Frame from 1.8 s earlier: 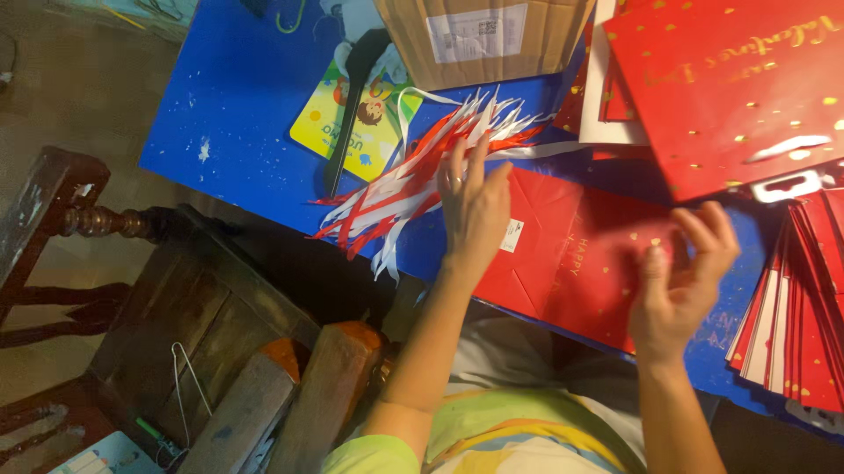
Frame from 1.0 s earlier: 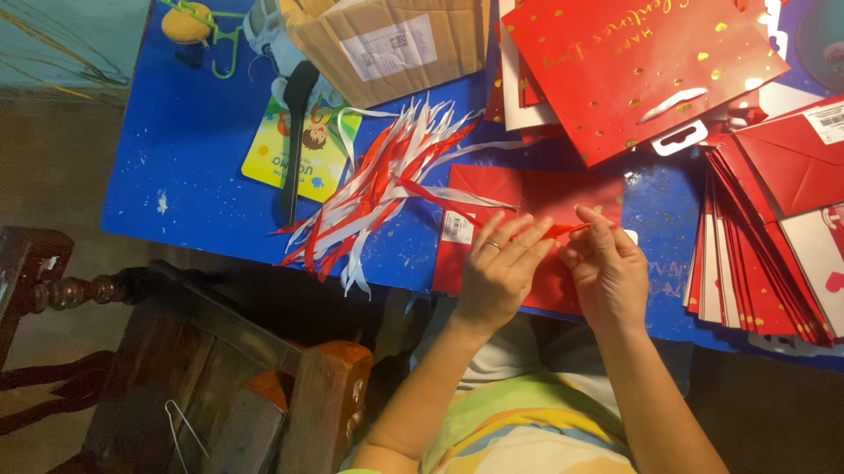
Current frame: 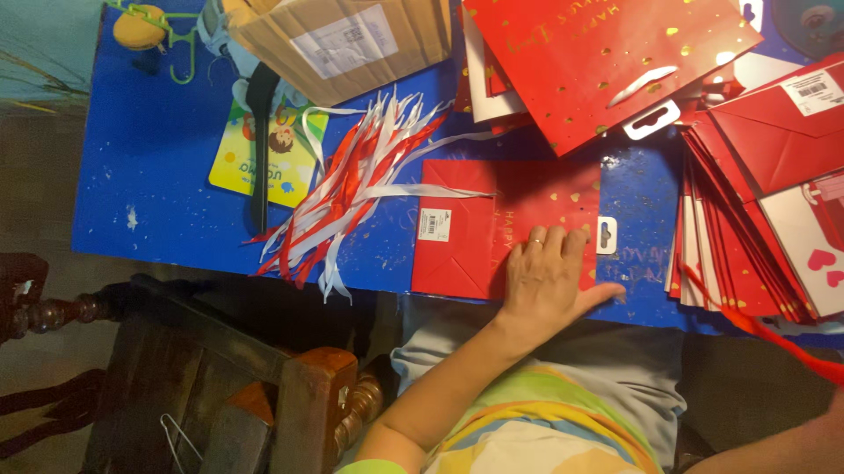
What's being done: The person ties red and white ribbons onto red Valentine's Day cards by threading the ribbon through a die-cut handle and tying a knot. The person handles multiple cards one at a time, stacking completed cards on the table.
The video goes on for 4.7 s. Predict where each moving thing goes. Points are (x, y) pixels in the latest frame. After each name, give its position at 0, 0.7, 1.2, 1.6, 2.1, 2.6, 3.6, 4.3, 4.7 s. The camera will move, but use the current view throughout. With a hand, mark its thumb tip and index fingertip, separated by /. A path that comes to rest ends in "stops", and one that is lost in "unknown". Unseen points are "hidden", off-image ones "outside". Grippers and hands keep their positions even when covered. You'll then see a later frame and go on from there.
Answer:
red ribbon: (659, 267) (694, 319) (698, 321) (637, 283) (549, 243) (551, 242) (515, 254) (524, 234) (557, 272)
left hand: (609, 286)/(579, 238) (551, 271)/(553, 253) (559, 266)/(561, 250) (543, 243)/(541, 242) (528, 234)/(530, 215) (537, 236)/(540, 234) (450, 243)/(440, 246) (478, 245)/(469, 243) (517, 286)/(517, 266)

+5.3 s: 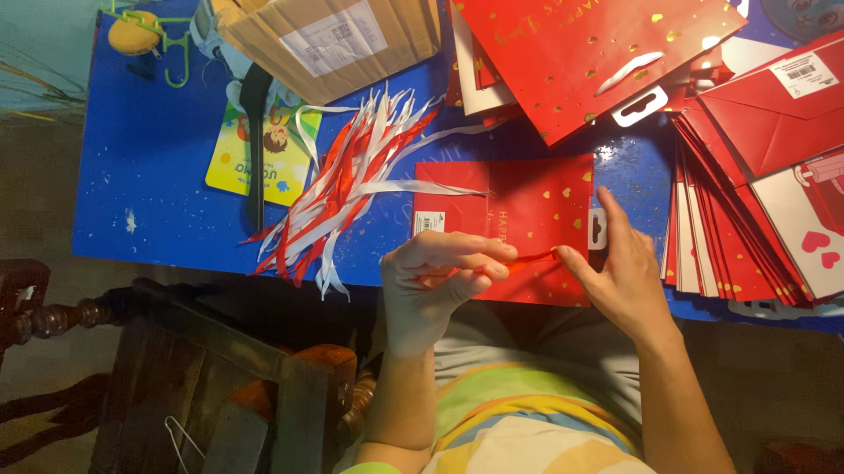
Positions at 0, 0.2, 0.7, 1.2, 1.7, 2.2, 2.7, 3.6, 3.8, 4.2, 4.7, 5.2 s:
red Valentine's gift bag with gold hearts: (502, 229) (502, 229) (496, 234) (495, 236) (495, 244) (495, 247) (496, 247) (503, 242) stops
red ribbon: (530, 259) (538, 257) (534, 264) (538, 269) (527, 273) (503, 264) (524, 244) (556, 244) (571, 235) (570, 241) (619, 206) (659, 204)
left hand: (487, 277)/(481, 252) (501, 288)/(495, 265) (551, 211)/(548, 206) (553, 218)/(546, 215) (554, 221)/(547, 215) (535, 204)/(534, 206) (533, 204)/(535, 209) (548, 234)/(553, 213) (553, 235)/(562, 211) (559, 230)/(568, 219) (563, 230)/(571, 211) (587, 246)/(583, 219)
right hand: (564, 248)/(604, 189) (551, 252)/(598, 187) (567, 251)/(592, 193) (570, 256)/(573, 202) (581, 238)/(567, 211) (582, 227)/(586, 217) (641, 204)/(635, 206) (692, 195)/(674, 199) (691, 196)/(677, 196) (699, 200)/(688, 197) (757, 215)/(741, 217) (808, 239)/(783, 234)

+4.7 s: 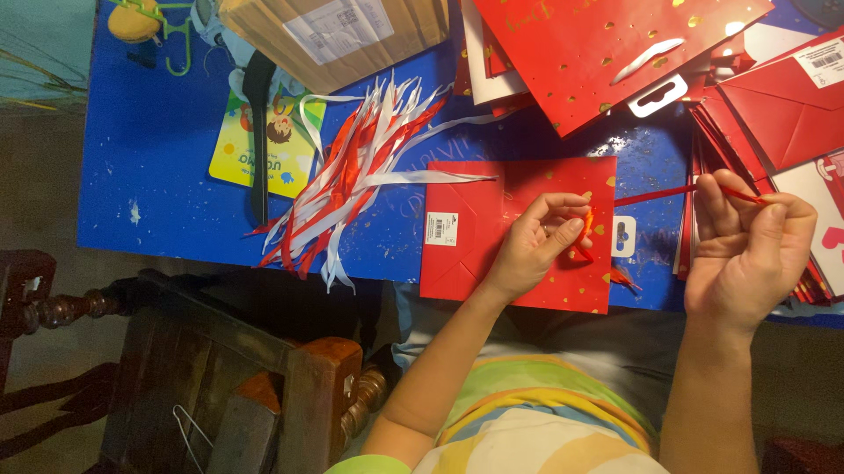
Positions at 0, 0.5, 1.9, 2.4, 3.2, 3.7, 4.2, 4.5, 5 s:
red Valentine's gift bag with gold hearts: (518, 234) (518, 235) (529, 234) (541, 225) (567, 274) (520, 229) (524, 258) (510, 257) (510, 257)
red ribbon: (633, 200) (675, 198) (607, 282) (601, 235) (672, 273) hidden hidden hidden hidden
red ribbon: hidden hidden hidden hidden hidden hidden hidden (336, 154) (541, 227)
left hand: (575, 224)/(583, 204) (600, 241)/(596, 213) (582, 268)/(597, 213) (577, 279)/(601, 231) (515, 384)/(508, 355) (551, 247)/(543, 242) (396, 176)/(385, 161) (353, 171)/(334, 149) (523, 239)/(520, 217)
right hand: (778, 209)/(760, 212) (830, 235)/(803, 230) (656, 240)/(635, 247) (625, 263)/(608, 239) (677, 261)/(686, 244) (616, 255)/(602, 245) (638, 256)/(637, 256) (575, 266)/(574, 248) (563, 244)/(550, 228)

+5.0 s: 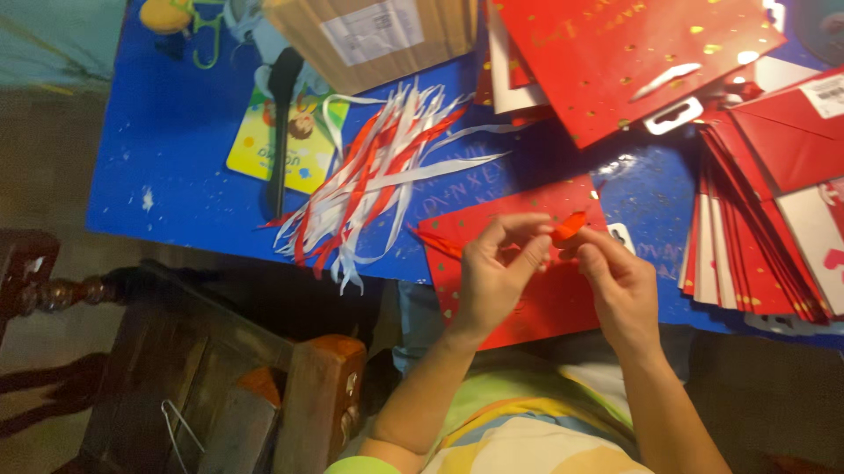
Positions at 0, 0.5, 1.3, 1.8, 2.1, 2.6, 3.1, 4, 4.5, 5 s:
red Valentine's gift bag with gold hearts: (514, 261) (514, 261) (507, 237) (507, 232) (507, 234) (509, 235) (511, 236) (517, 235) stops
red ribbon: (561, 230) (675, 281) (666, 304) (579, 255) (570, 251) (562, 270) (556, 272) (519, 249) stops
left hand: (545, 240)/(542, 218) (613, 310)/(627, 293) (584, 320)/(572, 277) (557, 264)/(554, 253) (543, 265)/(548, 249) (547, 273)/(555, 260) (545, 271)/(541, 268) (460, 225)/(457, 224) (459, 219)/(452, 217) (458, 214)/(447, 212)
right hand: (581, 249)/(567, 233) (811, 242)/(788, 233) (676, 245)/(670, 251) (606, 264)/(607, 264) (569, 274)/(574, 272) (566, 281)/(571, 278) (569, 284)/(581, 281) (575, 279)/(595, 243) (575, 285)/(572, 260) (583, 297)/(564, 277)

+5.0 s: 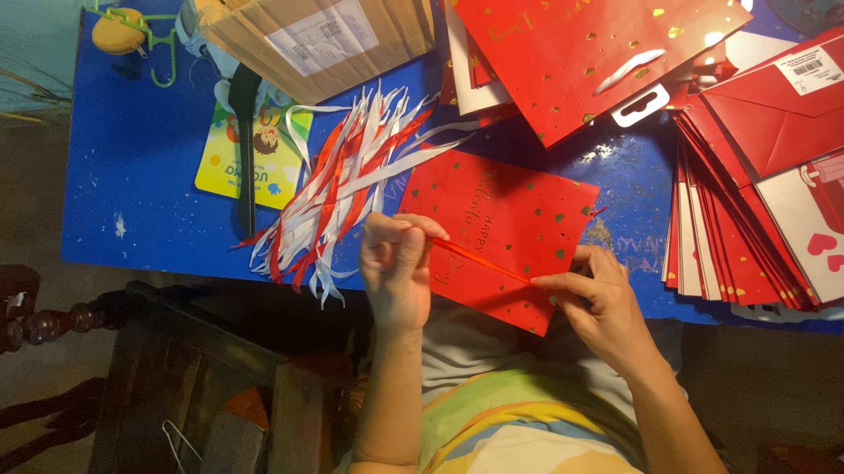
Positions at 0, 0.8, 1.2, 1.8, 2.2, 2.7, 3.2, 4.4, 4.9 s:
red ribbon: (477, 259) (528, 282) (538, 276) (528, 276) (496, 249) (505, 230) (514, 241) (536, 243) (609, 227)
left hand: (414, 234)/(402, 232) (547, 233)/(547, 221) (548, 239)/(552, 229) (553, 236)/(548, 226) (476, 238)/(486, 199) (454, 222)/(460, 193) (473, 227)/(491, 198) (487, 227)/(507, 208) (514, 239)/(521, 215)
right hand: (559, 303)/(537, 283) (568, 269)/(599, 212) (570, 269)/(581, 219) (568, 235)/(568, 224) (569, 233)/(568, 224) (576, 235)/(574, 227) (620, 216)/(615, 215) (705, 208)/(684, 208) (774, 226)/(746, 226)

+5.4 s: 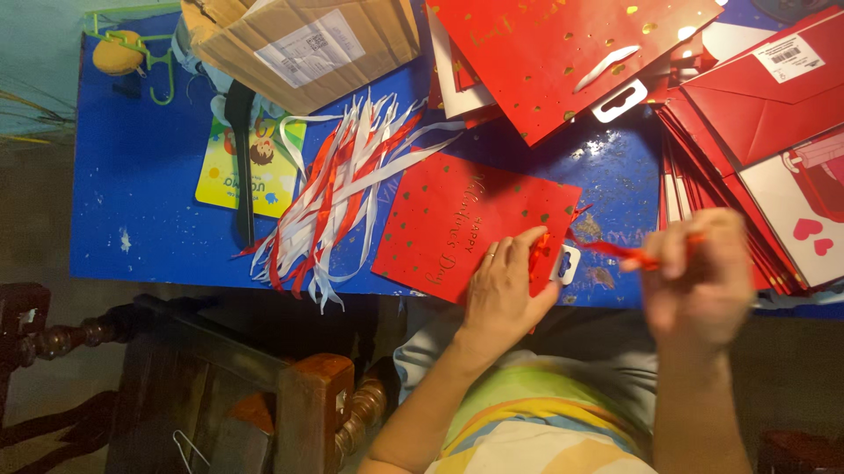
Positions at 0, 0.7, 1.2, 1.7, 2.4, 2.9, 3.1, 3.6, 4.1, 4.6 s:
red Valentine's gift bag with gold hearts: (477, 240) (467, 239) (489, 249) (587, 169) (580, 21) stops
red ribbon: (607, 249) (513, 245) (545, 260) (664, 225) (674, 14) stops
red ribbon: hidden hidden hidden hidden hidden hidden hidden (345, 178) (471, 245) (529, 238)
white ribbon: hidden hidden hidden hidden hidden hidden hidden (412, 170) (416, 241) (388, 237)
left hand: (555, 278)/(535, 223) (504, 282)/(499, 241) (526, 293)/(523, 243) (521, 287)/(509, 257) (454, 216)/(456, 200) (383, 162)/(363, 137) (370, 154)/(365, 141) (399, 167)/(393, 156) (577, 242)/(577, 234) (457, 239)/(448, 218)
right hand: (712, 232)/(690, 247) (519, 285)/(512, 267) (580, 261)/(597, 202) (683, 225)/(694, 218) (585, 192)/(614, 147) (511, 239)/(502, 213) (510, 240)/(502, 217) (512, 237)/(506, 218) (591, 222)/(577, 209) (597, 214)/(601, 185)

